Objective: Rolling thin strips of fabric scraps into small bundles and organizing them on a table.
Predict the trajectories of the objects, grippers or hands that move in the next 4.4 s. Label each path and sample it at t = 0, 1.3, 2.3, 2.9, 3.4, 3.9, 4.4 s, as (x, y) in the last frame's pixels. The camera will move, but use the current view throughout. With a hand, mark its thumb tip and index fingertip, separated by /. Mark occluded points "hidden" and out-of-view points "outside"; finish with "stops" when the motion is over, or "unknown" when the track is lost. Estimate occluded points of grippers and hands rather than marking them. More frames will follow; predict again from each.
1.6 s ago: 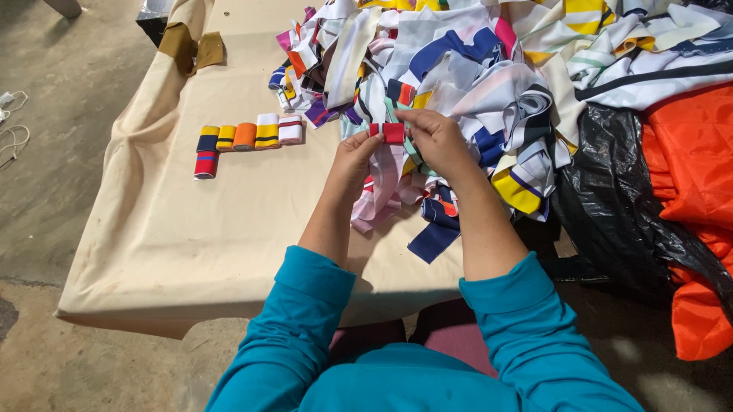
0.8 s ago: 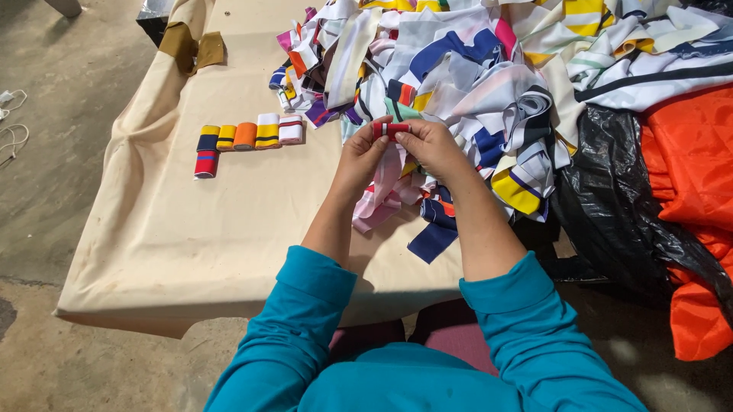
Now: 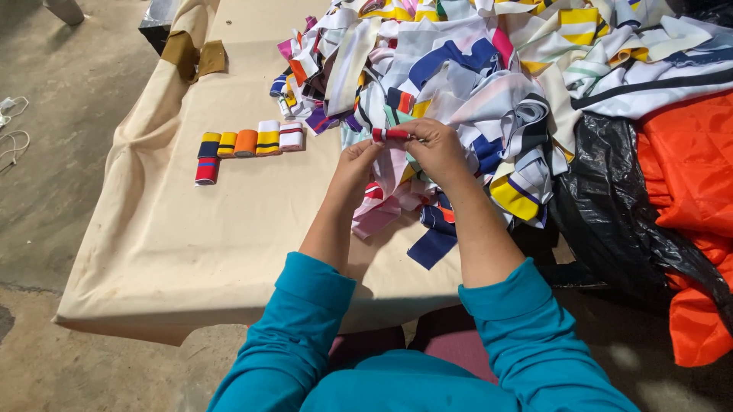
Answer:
red fabric strip roll with white stripe and pink underside: (391, 135) (393, 132) (402, 118) (393, 127) (389, 136) stops
left hand: (383, 143)/(387, 151) (395, 145)/(393, 119) (394, 142)/(397, 125) (388, 135)/(397, 147) (377, 137)/(386, 143) (385, 136)/(391, 140) (389, 139)/(393, 129)
right hand: (404, 143)/(392, 128) (398, 129)/(395, 129) (410, 117)/(406, 120) (397, 124)/(397, 128) (400, 135)/(391, 127) (402, 134)/(389, 128) (408, 125)/(398, 112)

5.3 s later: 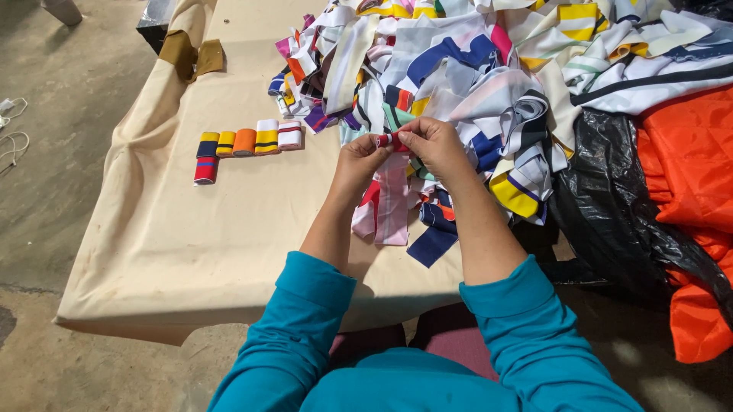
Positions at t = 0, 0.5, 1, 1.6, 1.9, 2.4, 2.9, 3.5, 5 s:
left hand: (396, 147)/(395, 141) (394, 140)/(397, 141) (390, 140)/(393, 143) (384, 142)/(389, 149) (381, 134)/(388, 143) (376, 134)/(387, 139) (386, 143)/(391, 129) (384, 144)/(389, 146) (394, 140)/(395, 133)

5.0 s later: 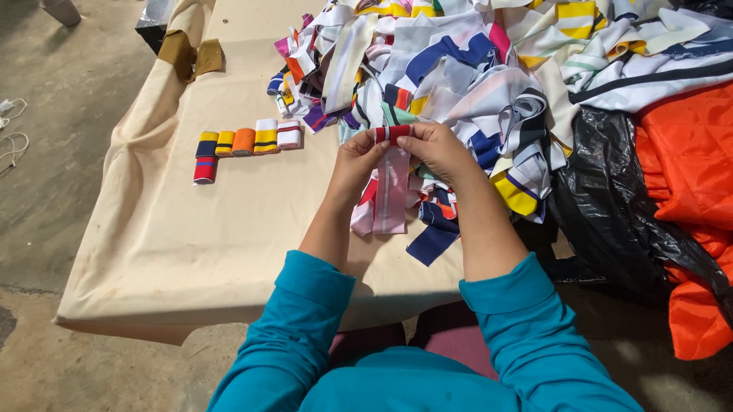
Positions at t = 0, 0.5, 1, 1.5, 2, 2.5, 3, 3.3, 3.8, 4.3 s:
left hand: (393, 140)/(394, 133) (388, 143)/(390, 139) (392, 148)/(393, 150) (362, 133)/(389, 139) (388, 144)/(392, 136) (393, 147)/(395, 140) (388, 148)/(392, 147) (383, 147)/(388, 144) (381, 141)/(387, 143) (388, 137)/(393, 138)
right hand: (395, 139)/(391, 135) (397, 141)/(393, 129) (398, 135)/(394, 123) (408, 142)/(387, 128) (410, 118)/(400, 110) (399, 126)/(397, 124) (400, 130)/(396, 121) (402, 138)/(391, 125) (408, 138)/(389, 127) (398, 128)/(396, 133)

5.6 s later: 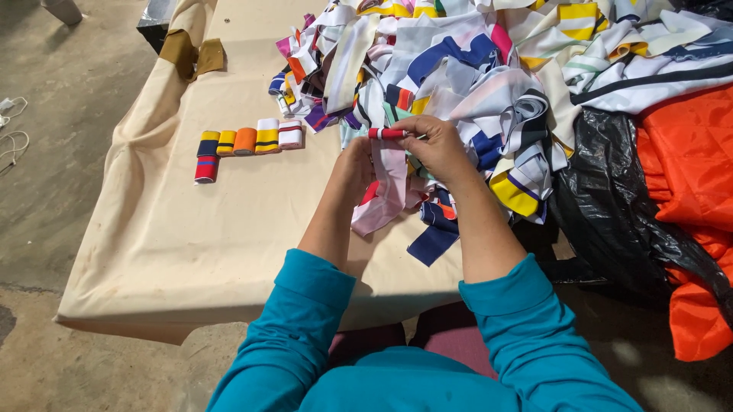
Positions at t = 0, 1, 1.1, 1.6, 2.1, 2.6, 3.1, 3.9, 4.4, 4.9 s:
left hand: (371, 136)/(388, 144) (394, 143)/(394, 129) (395, 140)/(393, 127) (385, 144)/(388, 148) (372, 129)/(389, 138) (390, 137)/(394, 134) (385, 136)/(388, 143) (383, 145)/(386, 149) (378, 133)/(384, 144) (391, 142)/(395, 132)

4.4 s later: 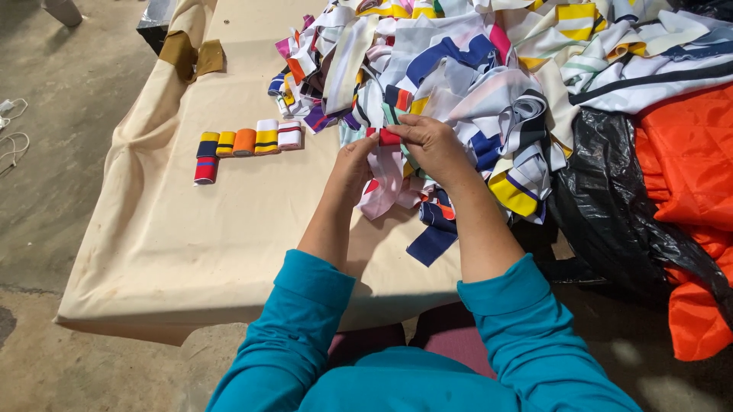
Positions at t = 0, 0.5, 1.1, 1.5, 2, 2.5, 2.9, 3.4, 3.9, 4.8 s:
left hand: (378, 134)/(384, 145) (391, 143)/(395, 133) (387, 144)/(391, 146) (372, 136)/(385, 139) (382, 140)/(388, 138) (390, 141)/(393, 133) (392, 146)/(395, 146) (375, 134)/(384, 142) (383, 137)/(388, 138) (392, 144)/(396, 142)
right hand: (401, 138)/(388, 123) (389, 135)/(388, 131) (396, 132)/(394, 124) (399, 140)/(391, 125) (414, 126)/(399, 106) (392, 139)/(394, 136) (398, 128)/(401, 129) (395, 136)/(394, 122) (405, 142)/(386, 126) (395, 134)/(399, 125)

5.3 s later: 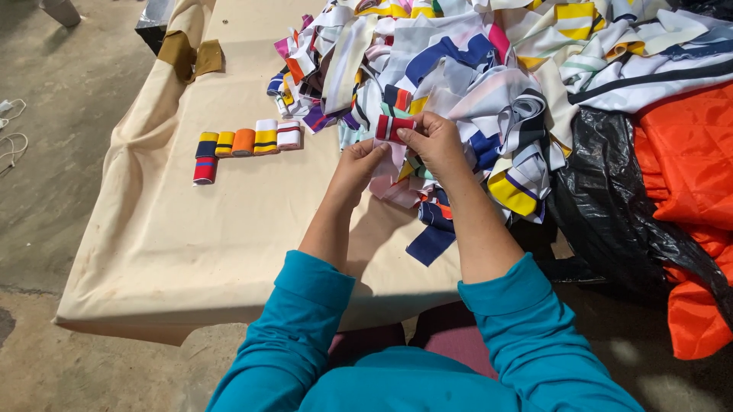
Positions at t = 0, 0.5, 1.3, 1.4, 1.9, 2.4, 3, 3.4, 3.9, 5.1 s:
red fabric strip roll with white stripe and pink underside: (394, 129) (383, 134) (384, 135) (384, 134) (382, 133) (388, 132) (383, 138) stops
left hand: (390, 146)/(396, 147) (371, 139)/(377, 145) (379, 143)/(381, 150) (378, 141)/(380, 148) (386, 137)/(388, 145) (385, 142)/(389, 151) (361, 135)/(386, 140) (384, 140)/(387, 141) (395, 142)/(395, 145) (377, 138)/(381, 150)
right hand: (397, 130)/(400, 122) (397, 141)/(386, 126) (403, 138)/(390, 125) (402, 137)/(389, 127) (401, 122)/(395, 104) (389, 139)/(389, 130) (401, 144)/(385, 128) (402, 132)/(387, 121) (388, 146)/(388, 134) (400, 140)/(385, 130)

